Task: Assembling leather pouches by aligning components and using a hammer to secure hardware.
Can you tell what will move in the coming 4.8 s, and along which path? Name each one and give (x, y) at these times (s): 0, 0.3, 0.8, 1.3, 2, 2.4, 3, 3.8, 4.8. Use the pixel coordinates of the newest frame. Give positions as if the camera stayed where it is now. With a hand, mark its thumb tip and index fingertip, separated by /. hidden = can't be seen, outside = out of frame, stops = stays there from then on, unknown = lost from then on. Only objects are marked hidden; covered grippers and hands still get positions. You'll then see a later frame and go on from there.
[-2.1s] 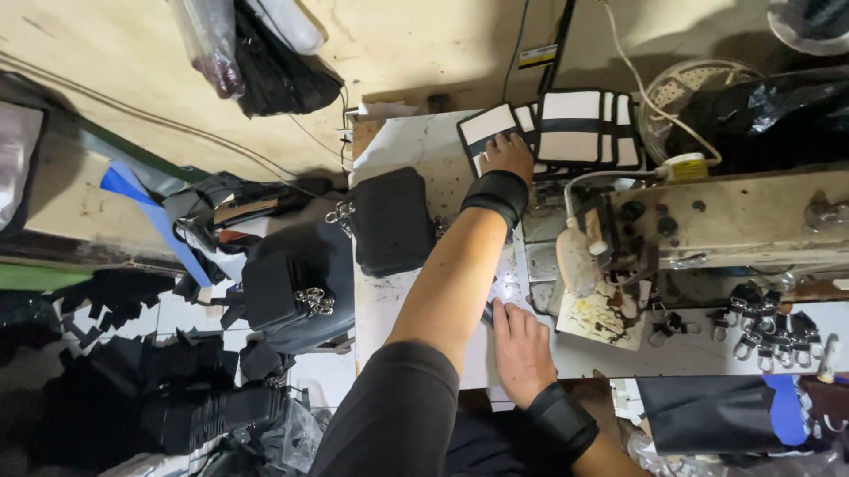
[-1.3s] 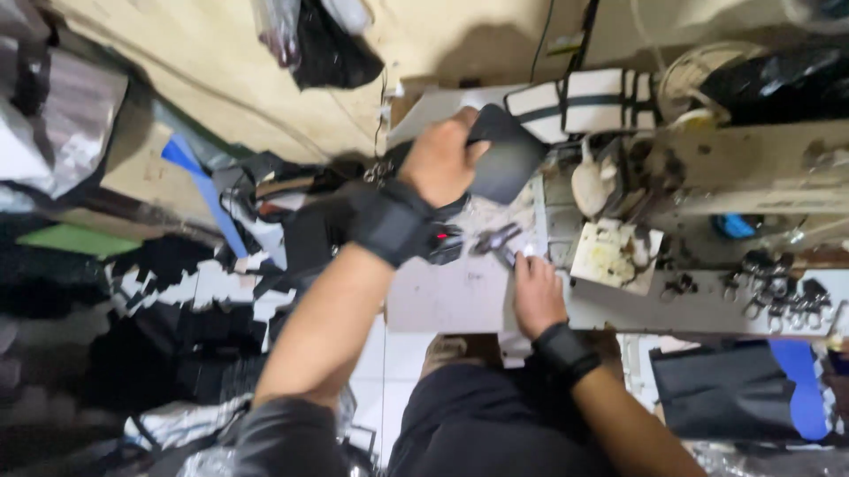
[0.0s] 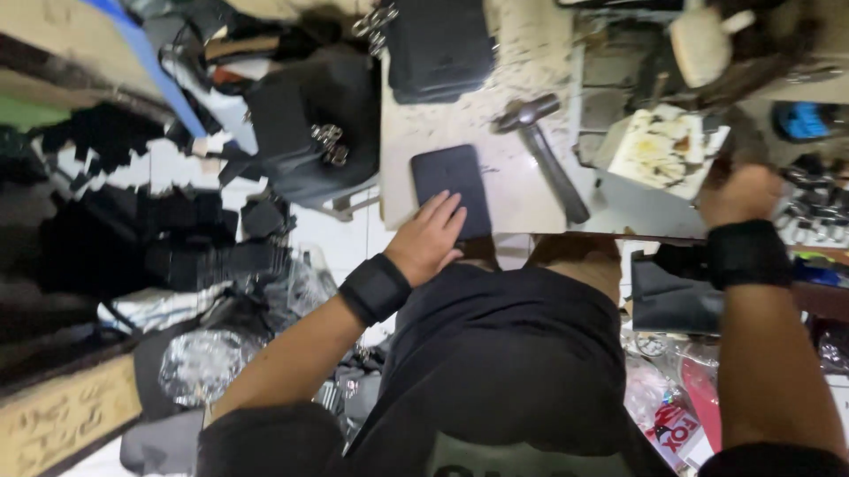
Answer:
black leather pouch panel with white backing: (450, 193) (457, 194) (458, 186) (450, 173) (450, 170) (449, 169) (457, 177) (450, 189) (452, 203)
metal clasp with leather tab: (640, 202) (600, 201) (528, 199) (513, 190) (512, 189) (510, 188) (515, 181) (508, 186) (493, 179)
left hand: (459, 253)/(463, 209) (455, 238)/(469, 219) (460, 228)/(470, 213) (464, 220)/(474, 206) (469, 223)/(477, 205) (468, 222)/(476, 203) (444, 196)/(464, 163) (480, 193)/(486, 178) (459, 195)/(462, 189)
right hand: (713, 165)/(747, 175) (787, 186)/(784, 177) (524, 203)/(528, 188) (508, 191)/(510, 182) (499, 191)/(500, 181) (500, 190)/(500, 181) (504, 183)/(503, 176) (501, 189)/(501, 177) (490, 178)/(491, 174)

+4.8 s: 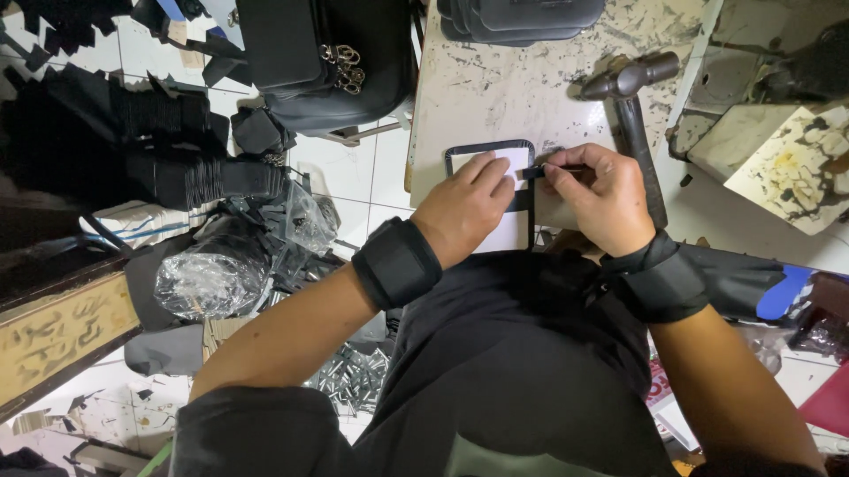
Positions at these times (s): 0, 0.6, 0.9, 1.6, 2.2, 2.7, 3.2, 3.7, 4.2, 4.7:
black leather pouch panel with white backing: (492, 196) (494, 195) (495, 194) (495, 192) (494, 193) (492, 193) (490, 193) (491, 192) (499, 197) (531, 222)
metal clasp with leather tab: (548, 170) (552, 166) (552, 165) (549, 165) (550, 166) (549, 163) (547, 164) (546, 161) (551, 167) (563, 179)
left hand: (502, 188)/(508, 181) (500, 192)/(513, 179) (499, 191)/(514, 178) (498, 191)/(515, 176) (496, 189)/(519, 171) (496, 193)/(523, 169) (495, 195)/(527, 172) (503, 191)/(531, 165) (500, 186)/(506, 133) (509, 198)/(496, 179)
right hand: (544, 169)/(546, 161) (548, 165)/(550, 158) (556, 162)/(561, 158) (551, 164)/(556, 162) (548, 165)/(554, 161) (552, 166)/(558, 153) (550, 166)/(554, 154) (550, 166)/(550, 154) (556, 173)/(556, 156) (570, 189)/(571, 169)

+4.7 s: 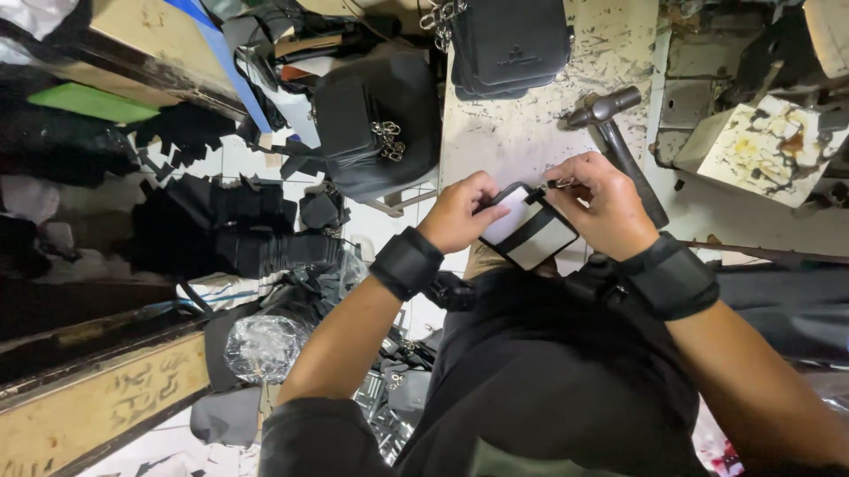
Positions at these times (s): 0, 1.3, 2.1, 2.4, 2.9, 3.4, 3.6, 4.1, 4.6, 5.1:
black leather pouch panel with white backing: (527, 227) (486, 165) (497, 169) (498, 165) (496, 168) (492, 185) (492, 189) (507, 199) (516, 1) (507, 19)
metal clasp with leather tab: (548, 188) (556, 187) (556, 187) (556, 187) (556, 187) (556, 187) (556, 187) (560, 195) (561, 117) (562, 37)
hammer: (617, 146) (601, 136) (564, 200) (568, 202) (564, 208) (606, 153) stops
left hand: (507, 210)/(494, 196) (503, 215)/(523, 194) (512, 219)/(512, 200) (518, 223)/(516, 200) (515, 222)/(513, 199) (491, 225)/(482, 172) (486, 217)/(464, 145) (494, 177)/(488, 164) outside outside
right hand: (552, 193)/(549, 175) (595, 182)/(598, 144) (561, 221)/(577, 205) (570, 221)/(587, 212) (569, 228)/(586, 219) (610, 188)/(621, 159) (612, 193)/(625, 157) (604, 198)/(626, 162) stops

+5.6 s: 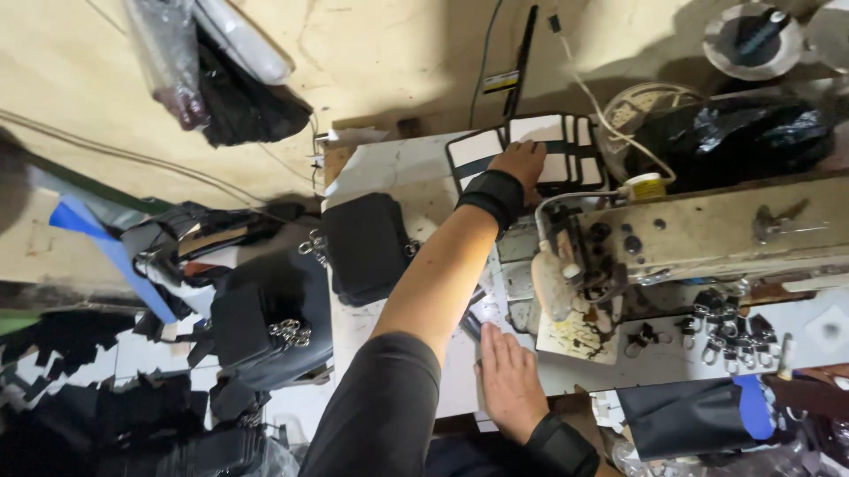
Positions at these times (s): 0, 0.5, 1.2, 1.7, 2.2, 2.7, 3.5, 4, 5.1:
black leather pouch panel with white backing: (537, 146) (516, 132) (412, 401) (412, 398) (415, 410) (411, 408) (400, 392) stops
metal clasp with leather tab: (635, 342) (635, 342) (632, 342) (629, 343) (648, 350) (496, 387) (448, 360) stops
left hand: (538, 198)/(540, 153) (514, 190)/(508, 144) (408, 454)/(415, 408) (419, 442)/(418, 401) (412, 399)/(408, 383) (394, 391)/(406, 382) (401, 378)/(409, 370) stops
right hand: (476, 366)/(487, 325) (474, 365)/(484, 323) (581, 362)/(577, 351) (618, 346)/(632, 338) (646, 348)/(651, 341) (491, 391)/(491, 380) (443, 367)/(444, 357) (447, 362)/(454, 353) (446, 360)/(455, 351)

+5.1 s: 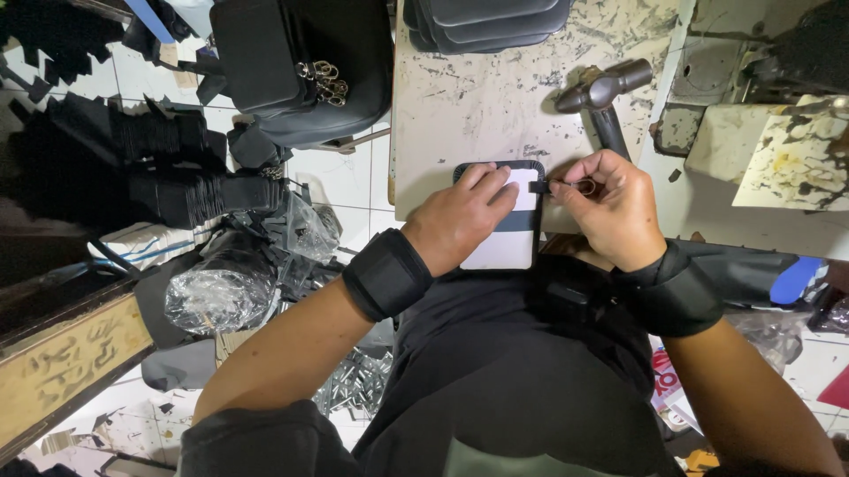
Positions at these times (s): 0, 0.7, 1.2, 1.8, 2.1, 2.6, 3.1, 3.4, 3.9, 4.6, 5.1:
black leather pouch panel with white backing: (499, 216) (499, 216) (498, 217) (496, 217) (495, 216) (495, 217) (499, 221) (508, 228) (480, 180) (477, 168) (478, 159)
metal clasp with leather tab: (561, 187) (561, 187) (561, 188) (559, 187) (559, 185) (560, 184) (562, 191) (573, 215) (558, 212) (540, 202) (548, 205)
left hand: (492, 194)/(509, 189) (491, 194)/(509, 189) (491, 194)/(508, 189) (490, 193)/(507, 190) (492, 192)/(508, 189) (492, 206)/(525, 189) (503, 197)/(524, 169) (503, 218)/(514, 193) (499, 233)/(499, 227) (496, 227)/(518, 209) (500, 237)/(519, 207)
right hand: (553, 186)/(571, 177) (548, 187)/(568, 178) (553, 187)/(572, 179) (549, 185)/(569, 179) (549, 183)/(568, 178) (545, 185)/(562, 181) (547, 190)/(567, 181) (560, 215)/(583, 200) (559, 219)/(563, 202) (552, 205)/(550, 194) (591, 177)/(610, 157)

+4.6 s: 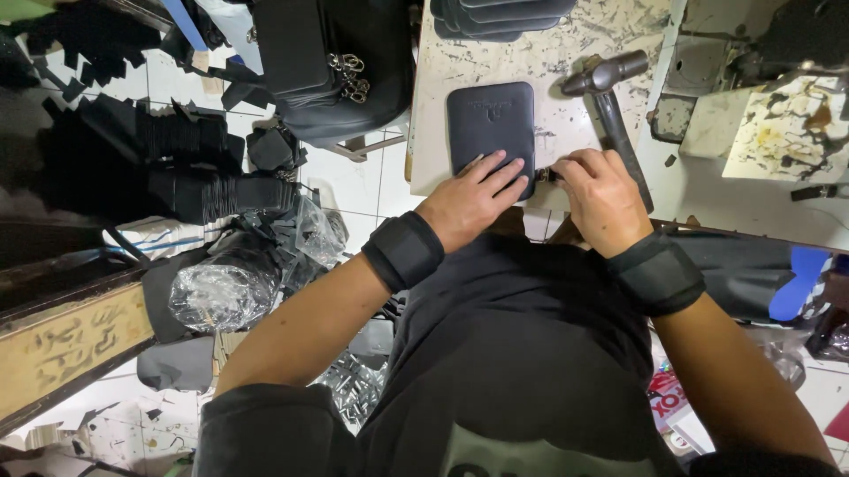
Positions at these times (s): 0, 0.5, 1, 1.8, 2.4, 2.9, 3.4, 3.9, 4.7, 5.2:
hammer: (613, 123) (610, 116) (604, 145) (554, 185) (556, 191) (568, 170) (621, 139) (721, 219) stops
black leather pouch panel with white backing: (491, 140) (492, 133) (490, 140) (493, 138) (491, 142) (492, 144) (496, 147) (488, 158) (507, 177) (506, 125)
metal clasp with leather tab: (548, 174) (556, 175) (556, 175) (556, 175) (556, 175) (556, 175) (556, 175) (558, 161) (563, 129) hidden
left hand: (506, 198)/(527, 179) (510, 209)/(529, 178) (505, 192)/(518, 181) (498, 185)/(498, 184) (495, 185)/(498, 180) (499, 206)/(497, 186) (492, 168)/(495, 84) (442, 147)/(433, 144) (469, 183)/(468, 159) (465, 118)/(461, 105)
right hand: (559, 178)/(557, 167) (596, 149)/(613, 126) (591, 170)/(607, 152) (559, 212)/(577, 194) (561, 211)/(582, 197) (571, 190)/(590, 176) (618, 161)/(636, 133) (567, 195)/(568, 182) (580, 176)/(571, 160) (587, 171)/(582, 144)

